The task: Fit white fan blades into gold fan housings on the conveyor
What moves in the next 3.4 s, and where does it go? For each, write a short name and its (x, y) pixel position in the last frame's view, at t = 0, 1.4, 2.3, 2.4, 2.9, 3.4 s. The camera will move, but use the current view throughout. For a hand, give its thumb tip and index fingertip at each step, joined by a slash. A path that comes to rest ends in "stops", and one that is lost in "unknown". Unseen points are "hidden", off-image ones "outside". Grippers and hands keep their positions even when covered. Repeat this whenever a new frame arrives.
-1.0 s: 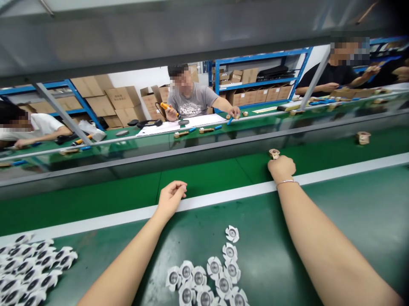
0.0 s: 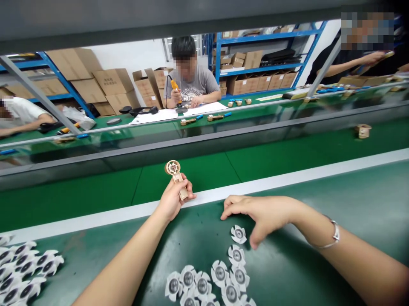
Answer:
gold fan housing: (177, 178) (218, 194) (221, 195) (222, 194) (224, 197) (218, 190)
white fan blade: (238, 234) (225, 197) (227, 198) (225, 197) (231, 200) (225, 191)
left hand: (187, 181)/(184, 180) (208, 204)/(205, 205) (211, 205)/(206, 207) (214, 205)/(209, 207) (216, 210)/(214, 208) (217, 203)/(216, 199)
right hand: (255, 249)/(222, 223) (220, 204)/(215, 182) (225, 203)/(216, 175) (226, 204)/(216, 175) (232, 205)/(214, 177) (226, 200)/(224, 187)

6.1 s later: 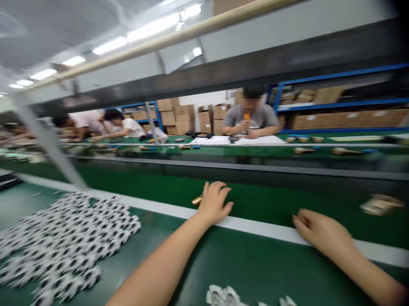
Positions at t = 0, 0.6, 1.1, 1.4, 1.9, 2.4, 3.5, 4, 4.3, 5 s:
gold fan housing: (197, 201) (175, 187) stops
gold fan housing: (382, 205) (379, 203) (267, 212) (249, 205) (255, 202) (270, 211) (275, 223) (226, 192) (226, 192) (208, 192)
gold fan housing: hidden outside outside outside outside outside outside outside outside (240, 209)
white fan blade: outside outside outside outside (289, 291) (285, 230) (287, 230) (231, 193) (228, 192) (216, 190)
left hand: (232, 204)/(231, 190) (233, 201)/(234, 193) (270, 217)/(271, 225) (252, 207)/(249, 208) (255, 209)/(253, 210) (268, 228)/(266, 227) (261, 235)/(261, 235) (227, 198)/(220, 191) (245, 209)/(242, 192) (255, 207)/(255, 212)
right hand: (299, 217)/(311, 228) (343, 210)/(349, 210) (275, 241)/(267, 243) outside/(313, 305) (304, 287)/(301, 294) (294, 233)/(289, 226) (288, 224)/(290, 218) (367, 220)/(386, 213) (381, 225)/(372, 222) (283, 263)/(273, 266)

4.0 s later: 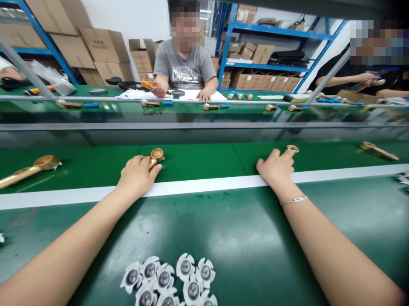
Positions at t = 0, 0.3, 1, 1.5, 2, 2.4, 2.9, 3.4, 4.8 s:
gold fan housing: (155, 159) (140, 162) (87, 173) stops
gold fan housing: (290, 153) (286, 155) (175, 172) (179, 176) (179, 177) (193, 182) (195, 187) (197, 190) (198, 192)
white fan blade: (162, 159) (152, 160) (102, 167) stops
white fan blade: (185, 266) (185, 266) (185, 266) (184, 271) (192, 209) (198, 190) (201, 193) (205, 194) (203, 197)
left hand: (158, 165)/(150, 158) (173, 175)/(170, 157) (178, 173)/(180, 176) (183, 177)/(184, 179) (185, 181)/(186, 182) (190, 194)/(190, 195) (189, 199)/(188, 197) (186, 199)/(191, 188) (192, 204)/(195, 199)
right hand: (261, 160)/(272, 153) (267, 161)/(264, 160) (196, 221)/(187, 228) (196, 255)/(190, 269) (197, 205)/(197, 206) (206, 188)/(205, 184) (204, 183)/(207, 180) (206, 188)/(208, 178) (206, 201)/(203, 193)

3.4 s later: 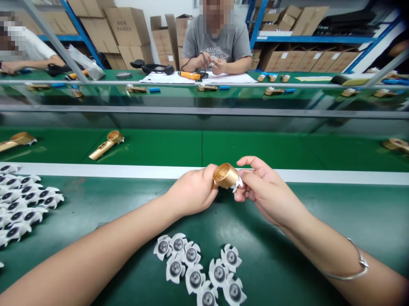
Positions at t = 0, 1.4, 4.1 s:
gold fan housing: (223, 177) (226, 179) (129, 148)
left hand: (213, 185)/(218, 174) (220, 190)/(223, 185) (181, 156)/(180, 145)
right hand: (239, 175)/(241, 165) (238, 189)/(239, 180) (235, 167)/(232, 166)

